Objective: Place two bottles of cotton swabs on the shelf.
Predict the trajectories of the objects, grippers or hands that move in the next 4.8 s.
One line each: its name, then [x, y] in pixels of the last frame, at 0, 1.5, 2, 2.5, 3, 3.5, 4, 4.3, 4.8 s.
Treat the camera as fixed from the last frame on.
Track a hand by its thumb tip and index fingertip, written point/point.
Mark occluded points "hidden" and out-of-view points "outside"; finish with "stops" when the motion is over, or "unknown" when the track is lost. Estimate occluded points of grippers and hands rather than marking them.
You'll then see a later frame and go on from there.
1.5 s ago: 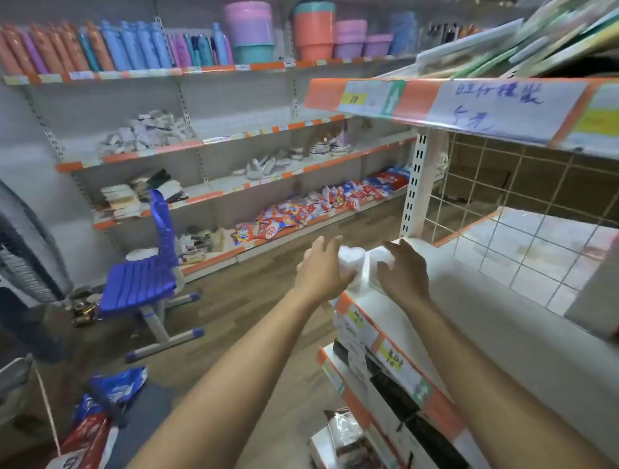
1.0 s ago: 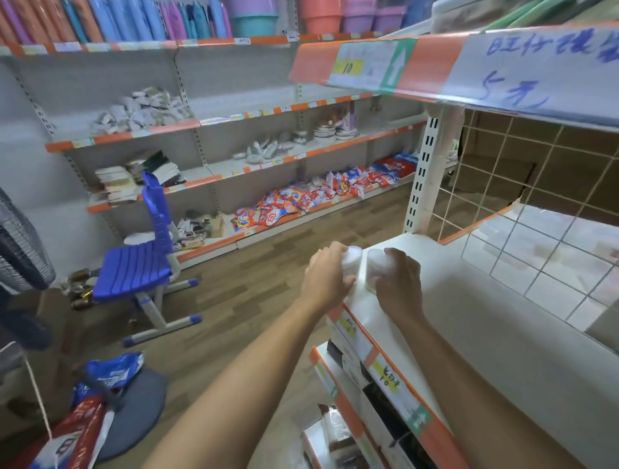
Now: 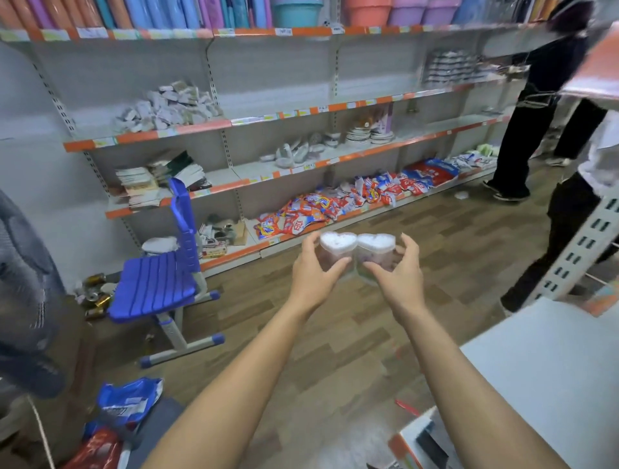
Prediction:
heart-shaped cotton swab container: [338, 251] [297, 148] [307, 126] [323, 108] [321, 91] stops
heart-shaped cotton swab container: [375, 253] [314, 150] [320, 130] [333, 112] [330, 95] stops
left hand: [350, 260]/[324, 231] [300, 158]/[294, 150] [309, 133]/[304, 129] [324, 115]/[319, 112] [322, 98]/[318, 93] [324, 92]/[319, 88] [328, 92]/[322, 90] [328, 95]/[321, 92] [325, 98]/[320, 94]
right hand: [364, 263]/[396, 234] [313, 157]/[312, 151] [320, 135]/[318, 133] [334, 115]/[333, 114] [331, 98]/[330, 95] [332, 93]/[330, 90] [334, 94]/[332, 91] [332, 95]/[331, 92] [327, 95]/[329, 93]

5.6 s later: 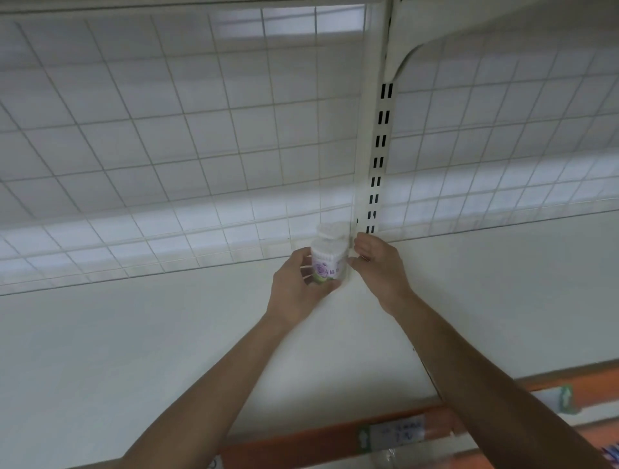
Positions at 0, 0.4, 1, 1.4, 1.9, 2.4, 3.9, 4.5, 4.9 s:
left hand: [337, 281]/[319, 253] [349, 277]/[327, 252] [353, 275]/[329, 250] [351, 275]/[326, 250] [336, 280]/[306, 248] [235, 293]/[225, 263] outside outside outside
right hand: [349, 260]/[351, 235] [353, 264]/[345, 242] [354, 262]/[349, 242] [349, 261]/[350, 242] [359, 243]/[358, 219] [247, 272]/[248, 244] outside outside outside

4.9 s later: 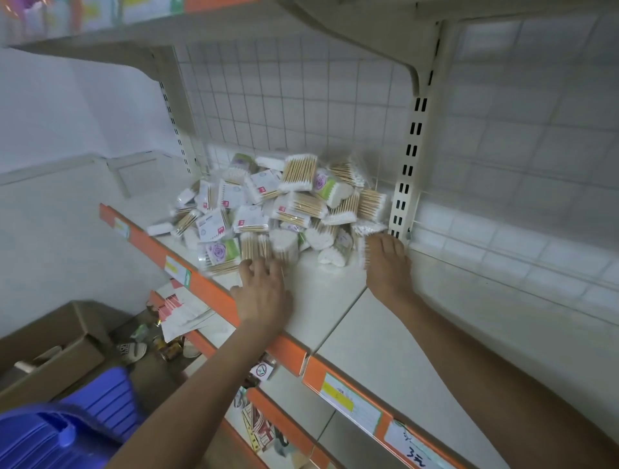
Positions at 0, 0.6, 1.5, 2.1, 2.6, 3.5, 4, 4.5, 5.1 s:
heart-shaped cotton swab container: [290, 281] [350, 277] [514, 329] outside hidden hidden hidden hidden hidden
heart-shaped cotton swab container: [368, 251] [381, 257] [561, 349] outside hidden hidden hidden hidden hidden
left hand: [284, 287]/[273, 261] [357, 302]/[348, 256] [494, 335]/[482, 293] outside outside unknown
right hand: [379, 268]/[370, 239] [383, 267]/[392, 242] [535, 358]/[555, 340] outside unknown

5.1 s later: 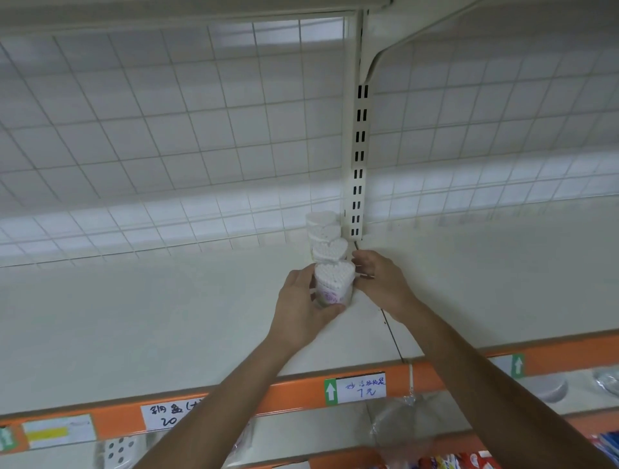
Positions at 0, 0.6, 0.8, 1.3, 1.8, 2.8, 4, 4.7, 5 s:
left hand: [342, 306]/[324, 264] [345, 299]/[322, 256] [345, 297]/[318, 254] [342, 297]/[321, 261] [268, 279]/[249, 256] outside outside outside outside
right hand: [349, 281]/[352, 255] [357, 254]/[345, 238] [352, 250]/[343, 239] [351, 249]/[342, 240] [286, 255]/[281, 235] outside outside outside outside

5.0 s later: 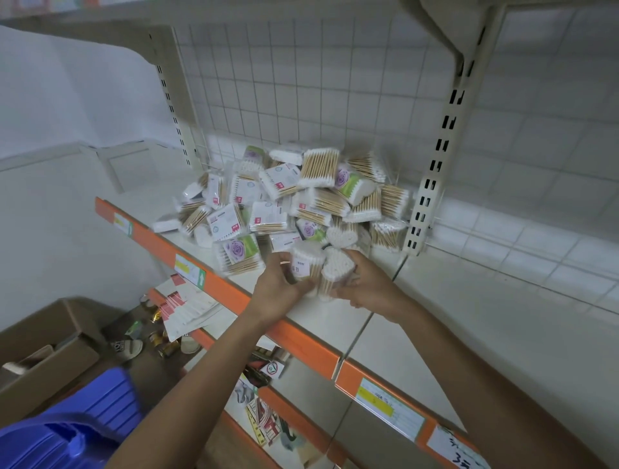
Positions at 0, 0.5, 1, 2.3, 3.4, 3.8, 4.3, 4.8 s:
heart-shaped cotton swab container: [306, 263] [324, 267] [412, 314] hidden hidden hidden hidden hidden
heart-shaped cotton swab container: [336, 272] [367, 283] [463, 339] hidden hidden hidden hidden hidden
left hand: [320, 279]/[297, 260] [345, 279]/[322, 251] [417, 330]/[411, 289] outside unknown
right hand: [329, 290]/[333, 247] [353, 299]/[359, 269] [456, 351]/[461, 326] unknown

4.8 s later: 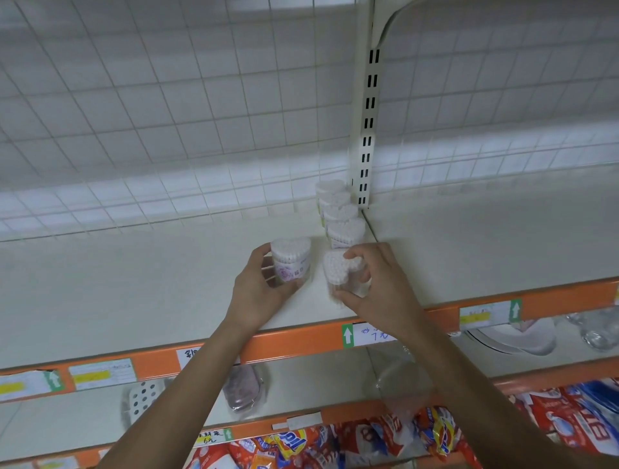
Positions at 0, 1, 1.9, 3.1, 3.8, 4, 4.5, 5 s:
heart-shaped cotton swab container: [290, 260] [292, 262] [291, 264] [282, 239] [296, 197] [300, 198] stops
heart-shaped cotton swab container: [344, 273] [363, 269] [361, 268] [365, 274] stops
left hand: [302, 279]/[279, 244] [303, 281]/[279, 244] [301, 282]/[277, 245] [298, 252]/[279, 230] [305, 211]/[289, 196] [308, 213]/[291, 197] [309, 213]/[293, 199] [309, 217]/[292, 205]
right hand: [333, 293]/[345, 257] [347, 286]/[371, 249] [347, 283]/[370, 250] [298, 229]/[284, 207] [305, 177]/[295, 176] [315, 169]/[305, 170] [323, 174]/[304, 181] [322, 177]/[304, 186]

